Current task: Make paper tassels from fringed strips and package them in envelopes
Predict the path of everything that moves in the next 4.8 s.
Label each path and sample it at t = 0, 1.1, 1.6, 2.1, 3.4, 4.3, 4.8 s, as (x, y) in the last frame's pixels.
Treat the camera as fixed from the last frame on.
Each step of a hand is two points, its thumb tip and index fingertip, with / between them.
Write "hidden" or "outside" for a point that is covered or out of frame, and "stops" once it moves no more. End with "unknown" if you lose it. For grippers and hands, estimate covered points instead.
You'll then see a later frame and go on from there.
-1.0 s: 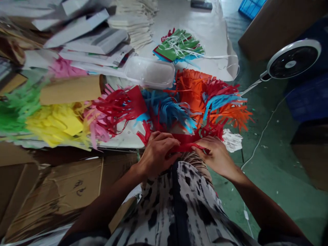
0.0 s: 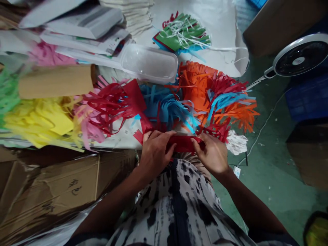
left hand: (174, 143)/(176, 133) (152, 153)/(162, 154) (176, 163)/(186, 158) (175, 152)/(173, 152) (173, 157)/(185, 154) (177, 151)/(179, 150) (179, 150)/(179, 148)
right hand: (193, 138)/(196, 142) (201, 156)/(193, 151) (196, 162)/(190, 156) (194, 153)/(193, 153) (203, 160)/(195, 153) (193, 152)/(191, 148) (190, 150)/(187, 146)

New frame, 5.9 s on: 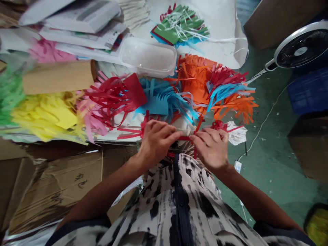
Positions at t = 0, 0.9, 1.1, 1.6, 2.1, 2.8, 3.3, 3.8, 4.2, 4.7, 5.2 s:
red fringed paper tassel: (185, 138) (184, 138) (183, 138) (184, 137) (179, 144) (166, 166) (165, 162) (124, 144) (153, 155) (141, 143) (141, 146)
left hand: (176, 137)/(180, 134) (180, 137)/(178, 137) (177, 134)/(173, 135) (171, 136)/(177, 134) (171, 150)/(178, 146) (175, 158)/(179, 152) (173, 142)/(168, 136) (41, 85)/(85, 97) (166, 132)/(162, 132) (142, 115)/(142, 114) (140, 119)/(142, 120)
right hand: (194, 139)/(191, 138) (190, 140)/(190, 140) (190, 138)/(192, 139) (194, 137)/(192, 135) (185, 148)/(181, 147) (186, 143)/(190, 143) (173, 127)/(176, 138) (175, 141)/(170, 143) (164, 122)/(165, 124) (153, 63)/(153, 65) (155, 67)/(155, 67)

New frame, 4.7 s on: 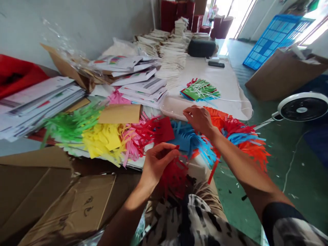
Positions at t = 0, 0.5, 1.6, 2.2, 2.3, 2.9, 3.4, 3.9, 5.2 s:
red fringed paper tassel: (174, 175) (174, 177) (182, 179) (187, 182) (188, 182) (188, 186) (188, 184) (190, 185) (191, 186)
left hand: (179, 151)/(176, 149) (177, 154)/(175, 154) (196, 172)/(193, 171) (199, 180)/(192, 174) (201, 181)/(194, 173) (203, 183)/(200, 178) (204, 181)/(200, 177) (206, 182)/(199, 174) (207, 183)/(198, 185)
right hand: (184, 114)/(183, 114) (183, 113)/(182, 113) (198, 168)/(197, 172) (206, 174)/(206, 177) (207, 175)/(206, 178) (208, 178)/(206, 178) (208, 178)/(205, 177) (210, 175)/(209, 180) (207, 183)/(207, 178)

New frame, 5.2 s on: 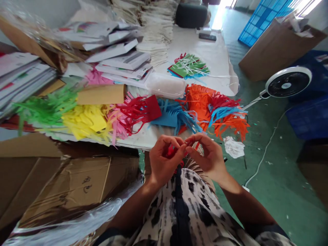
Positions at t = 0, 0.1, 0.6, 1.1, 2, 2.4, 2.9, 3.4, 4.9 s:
red fringed paper tassel: (173, 151) (174, 150) (181, 157) (182, 151) (226, 95) (213, 100) stops
tan paper envelope: (101, 94) (101, 94) (101, 94) (101, 94) (101, 94) (101, 94) (101, 94) (101, 94) (115, 80)
stack of red fringed sheets: (142, 111) (142, 111) (142, 111) (142, 111) (142, 111) (142, 111) (147, 110) (144, 116) (150, 122)
left hand: (186, 146)/(178, 148) (186, 147)/(180, 146) (185, 156)/(183, 166) (184, 147)/(190, 151) (213, 121)/(210, 118) (187, 123)/(187, 119) (147, 110)/(149, 111) (135, 122)/(141, 115) (100, 123)/(107, 117)
right hand: (187, 147)/(187, 143) (190, 144)/(190, 141) (197, 144)/(194, 147) (183, 146)/(177, 143) (225, 108)/(220, 98) (210, 118)/(203, 110) (234, 153)/(234, 153) unknown

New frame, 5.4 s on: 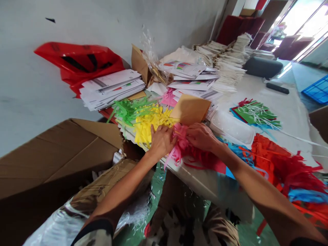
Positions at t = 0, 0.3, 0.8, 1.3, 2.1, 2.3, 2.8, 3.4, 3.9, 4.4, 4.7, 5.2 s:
pink fringed paper sheet: hidden hidden hidden hidden hidden hidden hidden (181, 146) (183, 138) (249, 84) (282, 148) outside
stack of pink fringed sheets: (180, 142) (181, 142) (182, 146) (182, 141) (182, 147) (181, 149) (182, 150) (180, 154) (178, 151) (180, 140) (177, 141) (177, 141)
left hand: (177, 137)/(175, 134) (169, 139)/(174, 137) (169, 144)/(174, 147) (167, 139)/(172, 139) (174, 144)/(176, 146) (173, 143)/(175, 146) (173, 142)/(177, 135) (174, 142)/(175, 137) (172, 141)/(174, 139) (166, 142)/(173, 136) (205, 157)/(208, 145) (301, 243)/(278, 234)
right hand: (189, 137)/(188, 140) (187, 132)/(189, 136) (179, 131)/(181, 130) (187, 127)/(188, 128) (189, 137)/(190, 138) (190, 137)/(188, 139) (187, 134)/(188, 137) (186, 135)/(187, 138) (191, 122)/(192, 125) (307, 62)/(291, 79) outside outside

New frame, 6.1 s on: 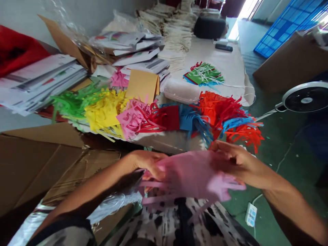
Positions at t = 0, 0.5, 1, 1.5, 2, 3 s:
pink fringed paper sheet: (189, 176) (196, 177) (205, 170) (198, 149) (194, 149) (190, 145)
stack of red fringed sheets: (164, 118) (163, 117) (160, 107) stops
stack of blue fringed sheets: (193, 121) (190, 118) (187, 110) stops
left hand: (162, 183)/(165, 179) (193, 142)/(201, 135) (185, 126)/(191, 120) (187, 151)/(188, 141) (192, 167)/(198, 147) (185, 153)/(186, 154)
right hand: (210, 164)/(213, 162) (208, 165)/(215, 171) (216, 158)/(218, 163) (211, 139)/(207, 140) (206, 143)/(205, 133) (202, 153)/(199, 155)

